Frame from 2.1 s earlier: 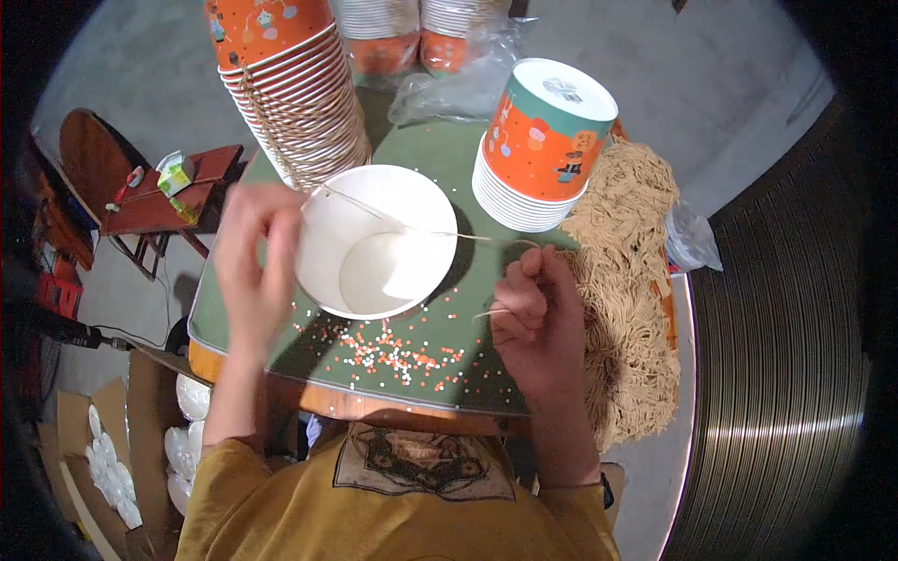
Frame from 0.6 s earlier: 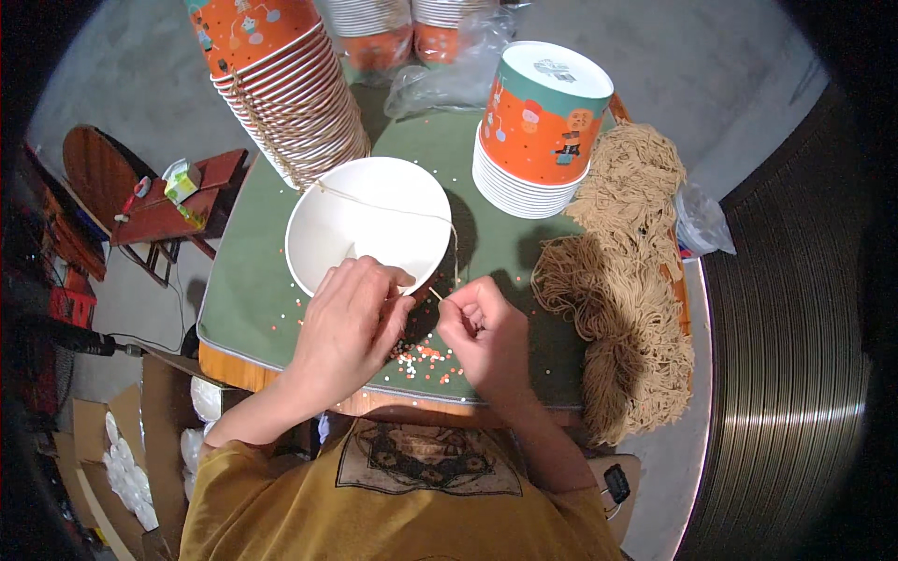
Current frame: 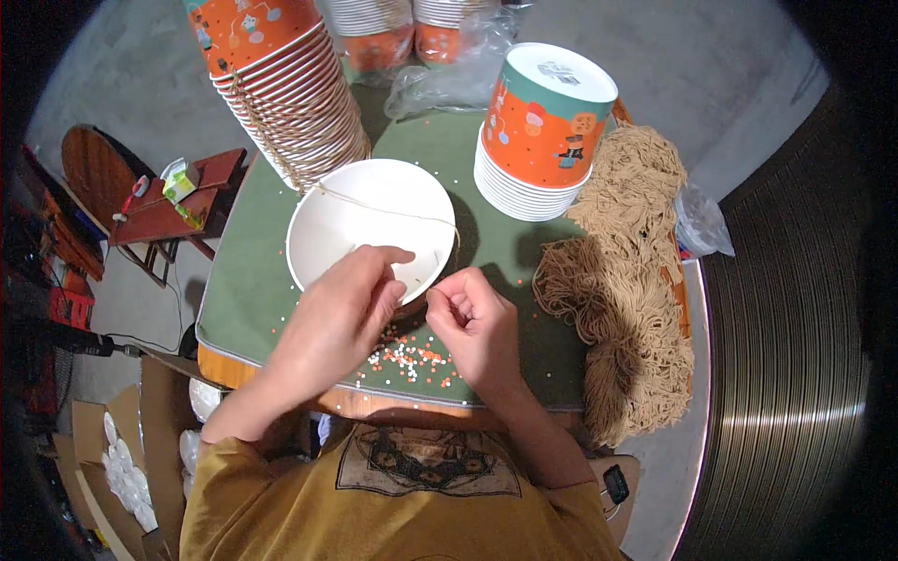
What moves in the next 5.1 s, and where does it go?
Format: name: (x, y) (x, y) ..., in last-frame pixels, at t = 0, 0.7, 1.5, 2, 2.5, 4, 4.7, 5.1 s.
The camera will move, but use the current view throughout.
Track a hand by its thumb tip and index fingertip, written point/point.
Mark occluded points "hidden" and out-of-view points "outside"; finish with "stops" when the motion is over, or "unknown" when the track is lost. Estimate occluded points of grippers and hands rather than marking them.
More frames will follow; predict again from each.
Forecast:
tan twine string: (456, 238) (451, 242) (465, 237) (458, 260) (450, 252) (435, 269) (440, 278) (434, 284)
left hand: (400, 288)/(404, 262) (432, 264)/(432, 260) (437, 264)/(435, 266) (451, 286)/(446, 288) (446, 269)/(443, 280) (427, 275)/(445, 245) (423, 287)/(432, 265) (419, 284)/(422, 274)
right hand: (430, 304)/(443, 300) (435, 277)/(445, 267) (472, 291)/(474, 284) (466, 237)/(459, 235) (462, 282)/(470, 274) (439, 280)/(452, 272) (442, 286)/(452, 280) (433, 297)/(445, 287)

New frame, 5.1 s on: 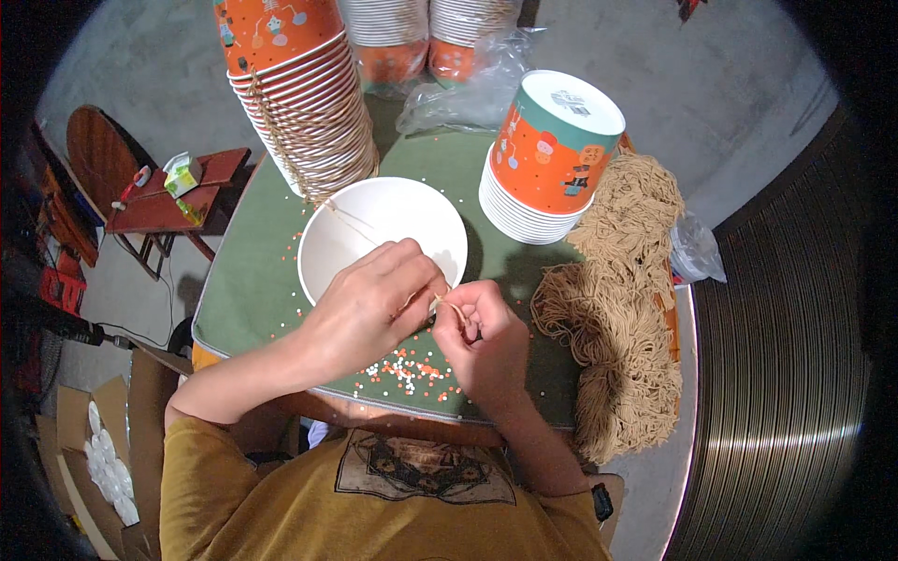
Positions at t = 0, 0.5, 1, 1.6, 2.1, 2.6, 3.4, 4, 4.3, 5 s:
left hand: (427, 300)/(430, 290) (423, 299)/(424, 291) (423, 298)/(427, 287) (441, 299)/(435, 275) (438, 297)/(435, 281) (435, 303)/(431, 283) (446, 292)/(438, 280) (436, 299)/(438, 281) (429, 296)/(428, 284) (405, 361)/(417, 345)
right hand: (438, 313)/(451, 304) (431, 319)/(447, 308) (440, 308)/(450, 305) (448, 301)/(454, 301) (450, 297)/(455, 295) (449, 298)/(456, 292) (454, 305)/(460, 290) (457, 308)/(465, 301) (445, 325)/(455, 319) (439, 345)/(451, 335)

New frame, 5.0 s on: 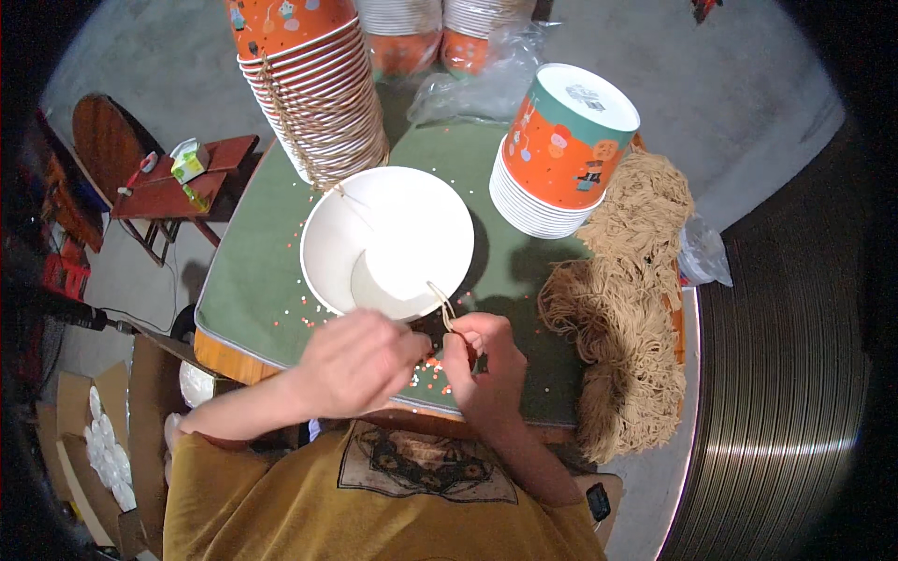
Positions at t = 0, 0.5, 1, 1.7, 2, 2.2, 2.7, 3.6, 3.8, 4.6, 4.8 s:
orange and teal paper bucket: (387, 245) (391, 231) (389, 225) (401, 224) (409, 220) (400, 220) (355, 174) outside outside outside outside
tan twine string: (446, 309) (416, 297) (408, 289) (417, 289) (427, 283) (425, 293) (383, 218) (302, 68) stops
orange and teal paper bucket: (570, 136) (570, 136) (570, 136) (570, 136) (570, 136) (570, 136) (570, 136) (570, 136) (570, 136) (551, 138) (558, 135)
left hand: (410, 353)/(423, 337) (415, 323)/(429, 328) (400, 309)/(417, 315) (394, 300)/(409, 304) (393, 295)/(409, 299) (379, 303)/(389, 301) (316, 217)/(255, 138) outside outside (437, 187)/(407, 119) (533, 220)/(489, 138)
right hand: (444, 337)/(457, 328) (423, 370)/(418, 358) (409, 385)/(400, 375) (402, 395)/(401, 392) (405, 393)/(398, 382) (444, 316)/(439, 278) (474, 71)/(461, 83) outside outside (545, 100)/(566, 89) (566, 113)/(582, 109)

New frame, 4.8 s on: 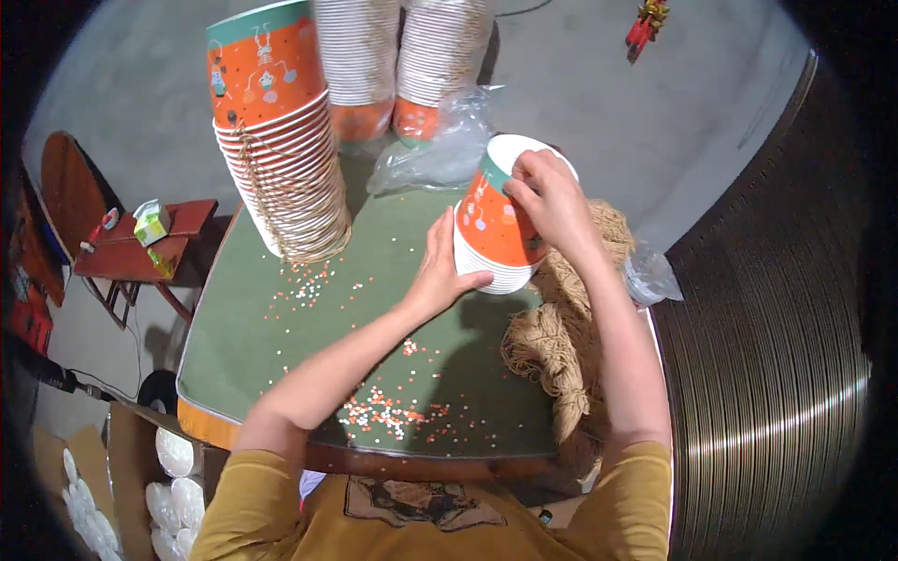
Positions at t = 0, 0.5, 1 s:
orange and teal paper bucket: (507, 205) (519, 179) (592, 153)
left hand: (488, 280)/(444, 209) (498, 261)/(446, 202) (523, 239)/(486, 160)
right hand: (513, 185)/(527, 180) (522, 156)/(534, 154) (670, 182)/(678, 178)

